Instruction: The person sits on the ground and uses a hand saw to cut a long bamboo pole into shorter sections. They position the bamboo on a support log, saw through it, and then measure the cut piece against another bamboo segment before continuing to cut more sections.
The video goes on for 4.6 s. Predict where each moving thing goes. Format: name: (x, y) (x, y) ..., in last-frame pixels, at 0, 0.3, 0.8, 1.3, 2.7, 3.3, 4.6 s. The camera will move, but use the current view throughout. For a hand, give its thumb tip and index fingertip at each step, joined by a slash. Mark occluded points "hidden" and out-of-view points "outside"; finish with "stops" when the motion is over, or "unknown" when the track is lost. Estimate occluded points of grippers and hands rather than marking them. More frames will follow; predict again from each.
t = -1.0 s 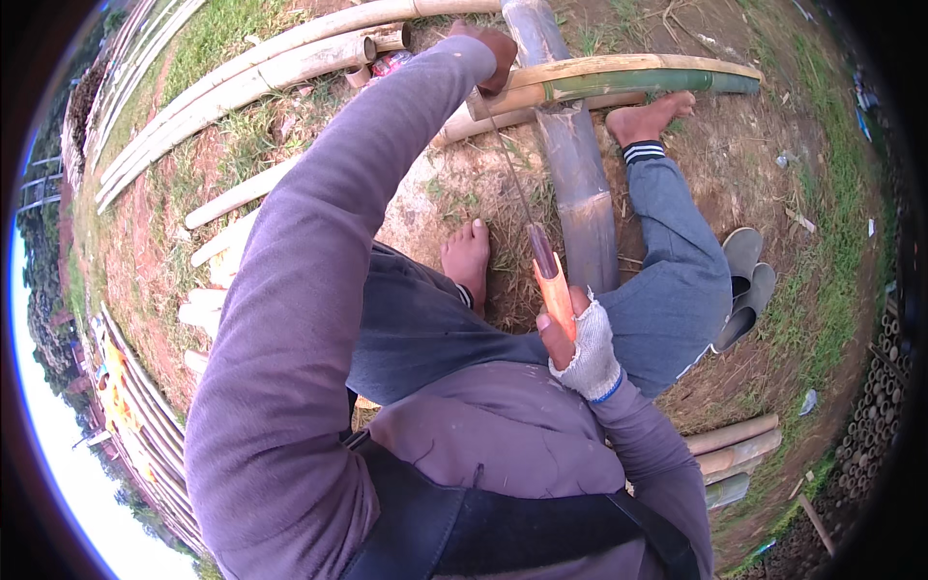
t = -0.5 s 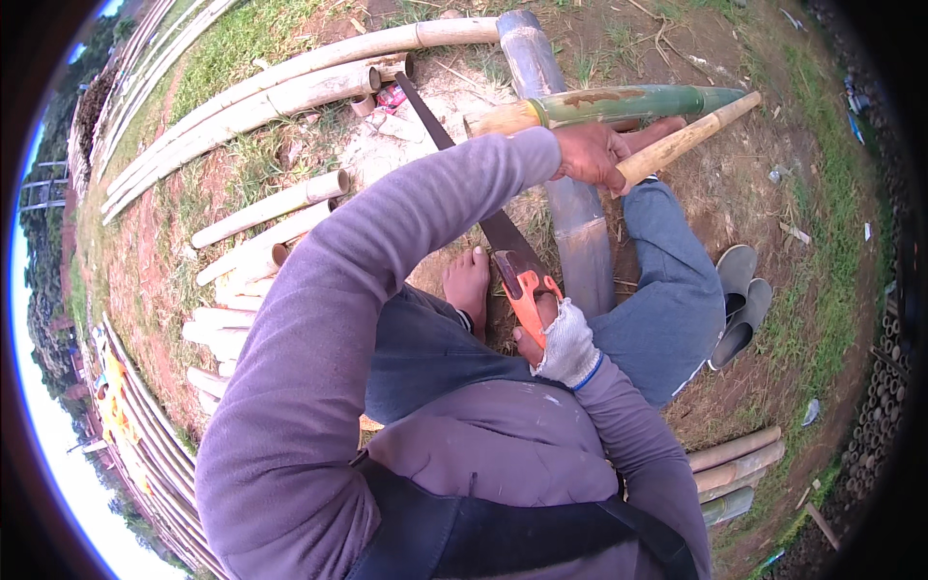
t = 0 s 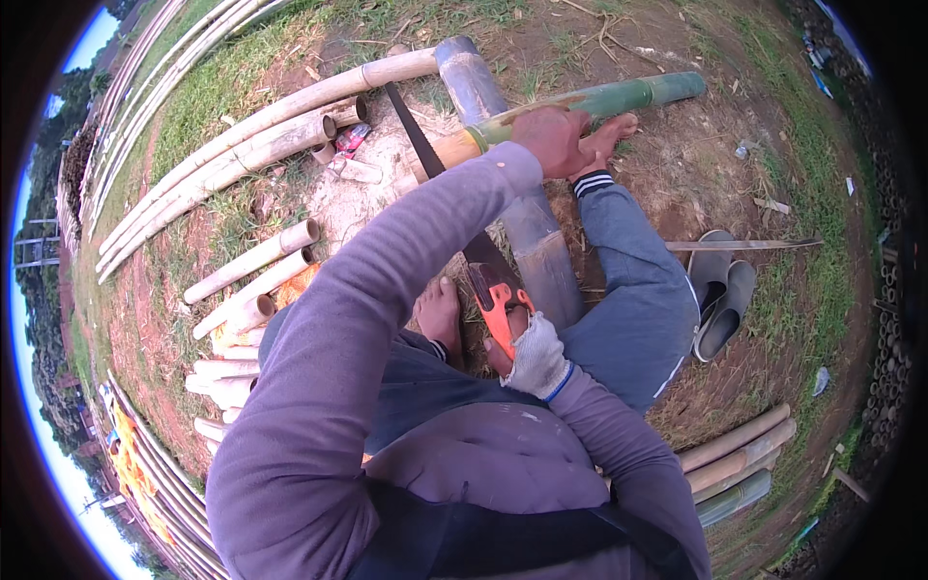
hand saw with orange handle: (467, 232) (443, 246) (435, 279) (455, 306) (605, 215) (565, 206) (596, 191)
green bamboo section with peeled end: (573, 106) (585, 110) (602, 101) (338, 13) (374, 190) (362, 203) (404, 179)
left hand: (597, 160)/(583, 126) (551, 118)/(534, 83) (558, 135)/(533, 105) outside (451, 176)/(433, 135) (432, 190)/(423, 153) (540, 120)/(527, 111)
right hand: (488, 345)/(506, 314) (481, 348)/(497, 331) (499, 372)/(502, 364) (524, 378)/(540, 364) (603, 325)/(616, 319) (574, 305)/(587, 299) (614, 271)/(627, 258)

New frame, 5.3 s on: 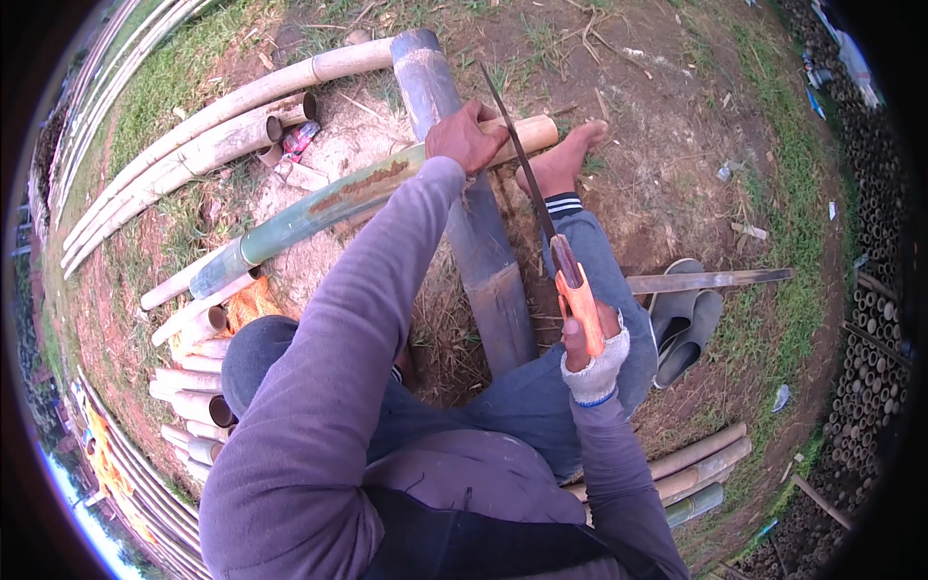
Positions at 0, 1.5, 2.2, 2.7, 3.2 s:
hand saw with orange handle: (550, 232) (552, 228) (555, 220) (551, 211) (554, 227)
left hand: (502, 132)/(485, 119) (500, 126)/(481, 117) (498, 128)/(482, 116) (499, 129)/(482, 118) (369, 120)/(353, 116)
right hand: (567, 319)/(577, 303) (574, 315)/(581, 304) (578, 304)/(585, 293) (575, 292)/(584, 281) (558, 282)/(571, 275)

